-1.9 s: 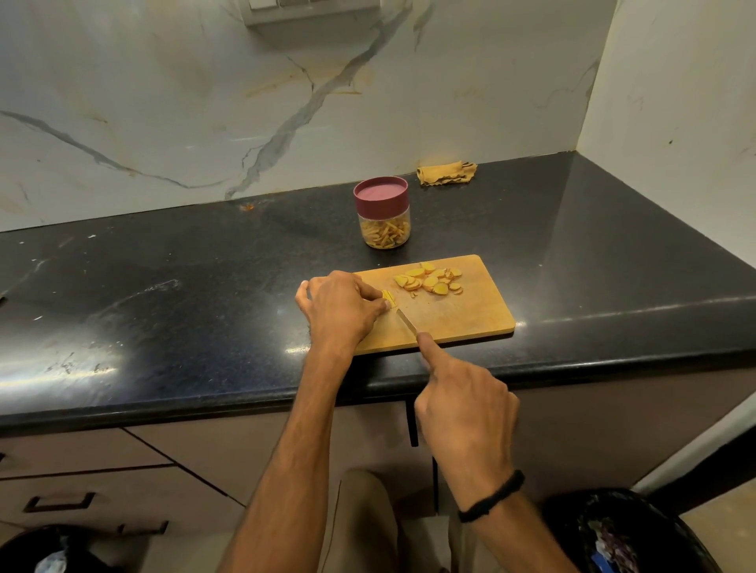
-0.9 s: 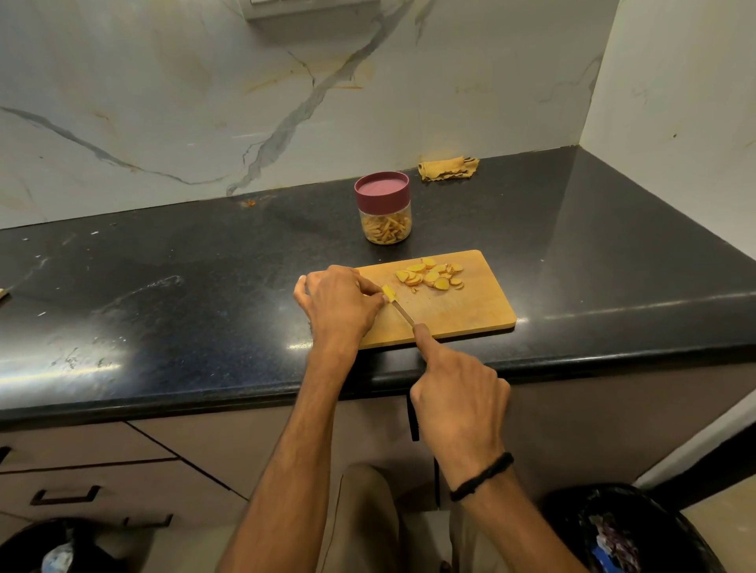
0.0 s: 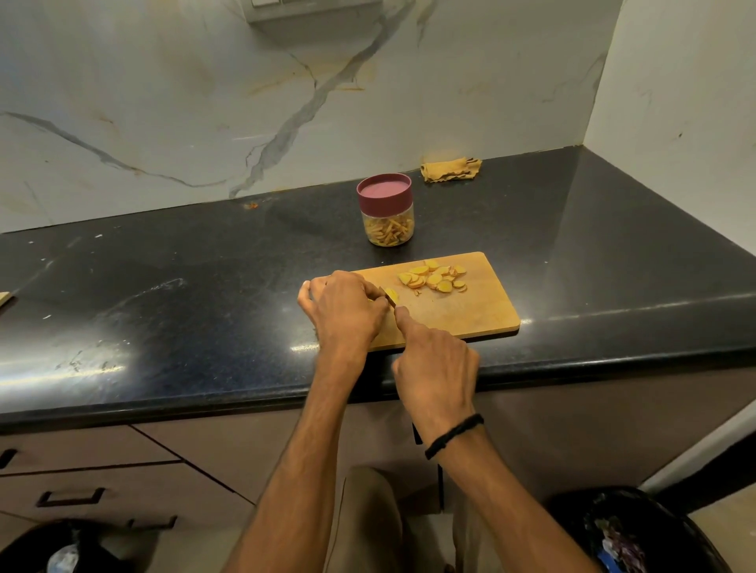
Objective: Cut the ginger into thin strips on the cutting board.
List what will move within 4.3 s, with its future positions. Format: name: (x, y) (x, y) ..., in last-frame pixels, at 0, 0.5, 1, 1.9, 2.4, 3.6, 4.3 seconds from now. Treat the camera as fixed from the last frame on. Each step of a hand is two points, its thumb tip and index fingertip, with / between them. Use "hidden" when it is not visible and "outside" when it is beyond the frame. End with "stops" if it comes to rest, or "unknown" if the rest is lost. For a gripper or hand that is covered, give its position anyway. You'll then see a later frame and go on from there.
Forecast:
small knife with green handle: (393, 305) (418, 302) (388, 308) (463, 282) (422, 298) (396, 312) (456, 290)
ginger slice: (390, 294) (392, 297) (373, 300) hidden hidden hidden hidden
left hand: (381, 290)/(379, 288) (362, 278)/(362, 273) (340, 275)/(337, 256) (441, 281)/(435, 273) (373, 275)/(382, 256) (351, 299)/(369, 286) (424, 290)/(424, 276)
right hand: (407, 336)/(405, 285) (432, 334)/(435, 287) (399, 351)/(407, 297) (470, 302)/(476, 272) (437, 317)/(433, 285) (412, 332)/(405, 299) (466, 309)/(465, 281)

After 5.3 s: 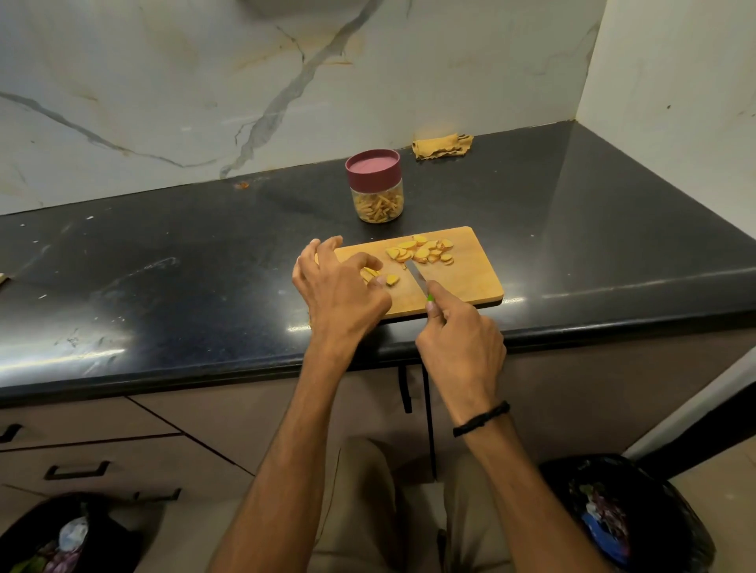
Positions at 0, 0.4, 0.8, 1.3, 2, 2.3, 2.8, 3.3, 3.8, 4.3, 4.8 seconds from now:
small knife with green handle: (422, 282) (411, 281) (411, 284) (403, 282) (397, 277) (395, 277) (418, 287) (397, 278) (402, 300) (395, 278) (392, 275)
left hand: (381, 278)/(376, 265) (394, 276)/(385, 272) (383, 282)/(394, 267) (388, 277)/(383, 270) (390, 277)/(382, 276) (390, 277)/(383, 277) (389, 279)/(382, 275) stops
right hand: (435, 301)/(435, 274) (423, 305)/(424, 271) (421, 303)/(423, 271) (413, 309)/(417, 271) (408, 309)/(415, 263) (406, 311)/(411, 264) (438, 326)/(439, 273) (414, 313)/(414, 267) (429, 341)/(422, 284) (407, 315)/(414, 269) (406, 305)/(407, 264)

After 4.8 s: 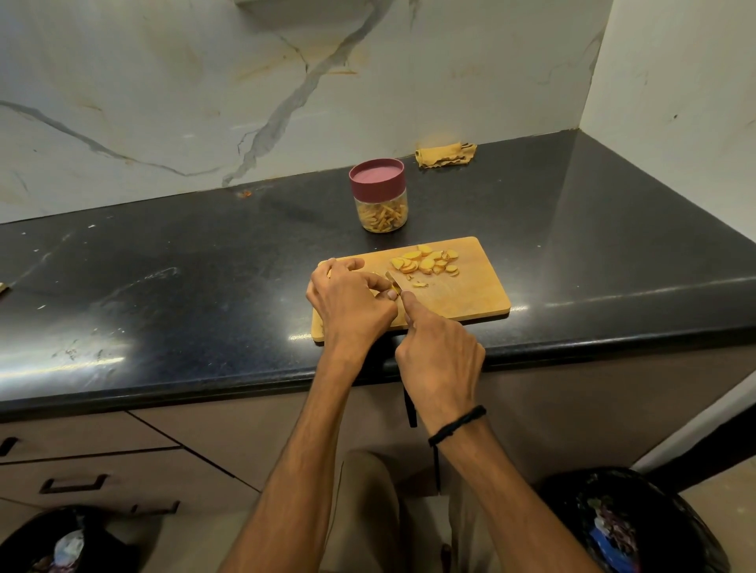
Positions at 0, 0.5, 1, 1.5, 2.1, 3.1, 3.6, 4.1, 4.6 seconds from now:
small knife with green handle: (398, 287) (396, 285) (414, 312) (399, 290) (398, 285) (418, 309) (426, 299) (421, 290) (417, 289)
ginger slice: (393, 292) (391, 291) (395, 295) (391, 293) (390, 294) (394, 291) (403, 293) (371, 294) (371, 294)
left hand: (391, 288)/(387, 282) (391, 289)/(387, 282) (391, 287)/(385, 279) (389, 285)/(383, 279) (389, 287)/(381, 279) (382, 286)/(376, 280) (363, 270)/(364, 255) (342, 247)/(356, 243) (349, 250)/(357, 240)
right hand: (412, 319)/(413, 276) (410, 322)/(411, 273) (438, 348)/(435, 295) (413, 324)/(417, 280) (414, 317)/(417, 272) (440, 344)/(441, 292) (434, 336)/(447, 287) (426, 333)/(438, 283) (423, 327)/(437, 279)

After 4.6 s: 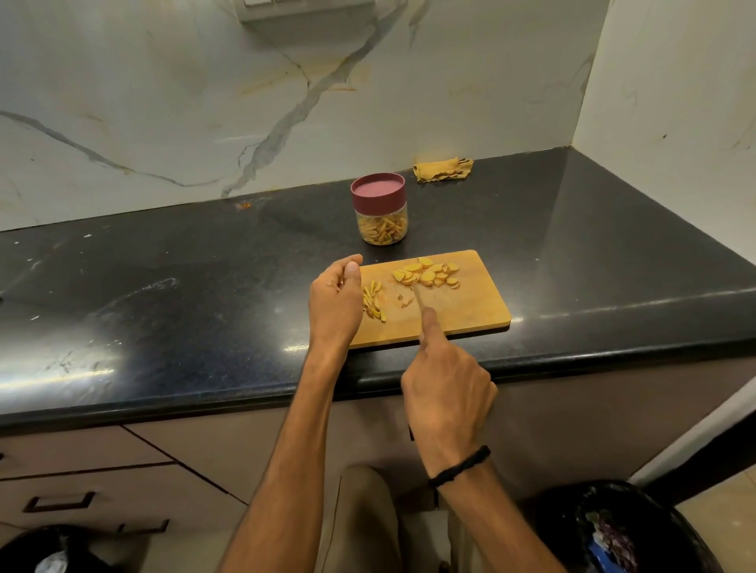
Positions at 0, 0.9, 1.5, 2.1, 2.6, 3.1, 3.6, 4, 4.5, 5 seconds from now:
small knife with green handle: (421, 301) (401, 303) (454, 271) (467, 274) (434, 294) (445, 296) (439, 307) (417, 302) (413, 302) (410, 307)
ginger slice: hidden hidden hidden (423, 288) (420, 296) (421, 296) (400, 299) stops
left hand: (352, 262)/(360, 253) (334, 249)/(365, 257) (410, 270)/(419, 251) (425, 290)/(420, 273) (423, 301)/(414, 285) (435, 297)/(409, 289) (409, 300)/(394, 291) stops
right hand: (426, 340)/(440, 292) (412, 342)/(425, 293) (459, 291)/(467, 263) (472, 291)/(478, 268) (446, 328)/(451, 290) (457, 324)/(461, 288) (451, 330)/(453, 296) (426, 331)/(428, 292) (424, 330)/(427, 289) (428, 345)/(428, 291)

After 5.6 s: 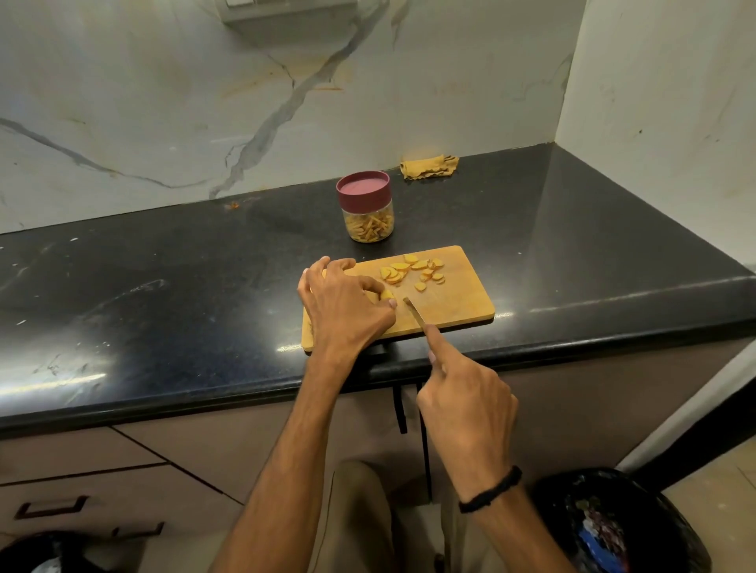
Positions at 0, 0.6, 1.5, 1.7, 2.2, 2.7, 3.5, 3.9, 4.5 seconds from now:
small knife with green handle: (417, 317) (430, 314) (396, 295) (395, 296) (396, 301) (414, 321) (449, 314) (465, 313) (408, 304)
right hand: (435, 355)/(439, 304) (440, 331)/(439, 304) (408, 323)/(409, 284) (407, 325)/(408, 283) (407, 342)/(412, 290) (434, 354)/(436, 302) (473, 331)/(463, 316) (489, 330)/(481, 313) (413, 319)/(414, 286)

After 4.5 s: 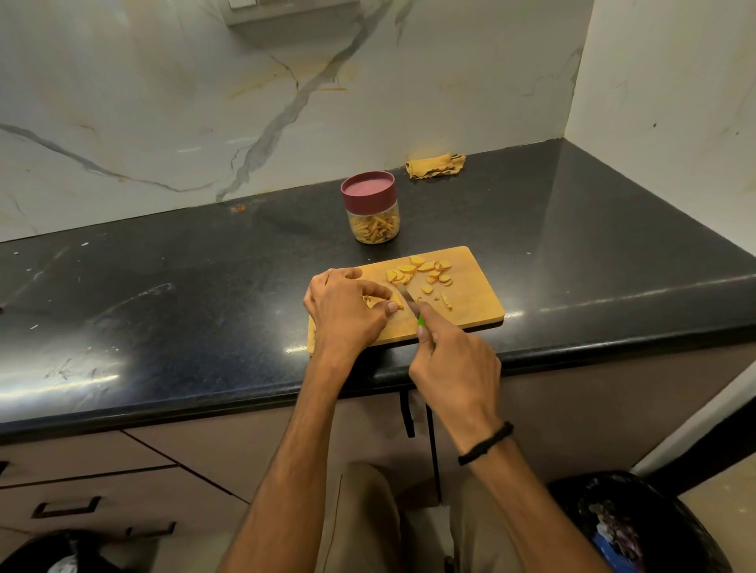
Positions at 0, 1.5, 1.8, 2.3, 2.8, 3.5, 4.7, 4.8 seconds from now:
small knife with green handle: (413, 307) (424, 325) (436, 330) (423, 302) (399, 300) (398, 299) (434, 334) (440, 330)
right hand: (419, 322)/(420, 289) (441, 347)/(437, 315) (456, 345)/(451, 325) (432, 318)/(429, 287) (411, 328)/(409, 291) (414, 328)/(410, 285) (452, 351)/(450, 328) (458, 348)/(456, 325)

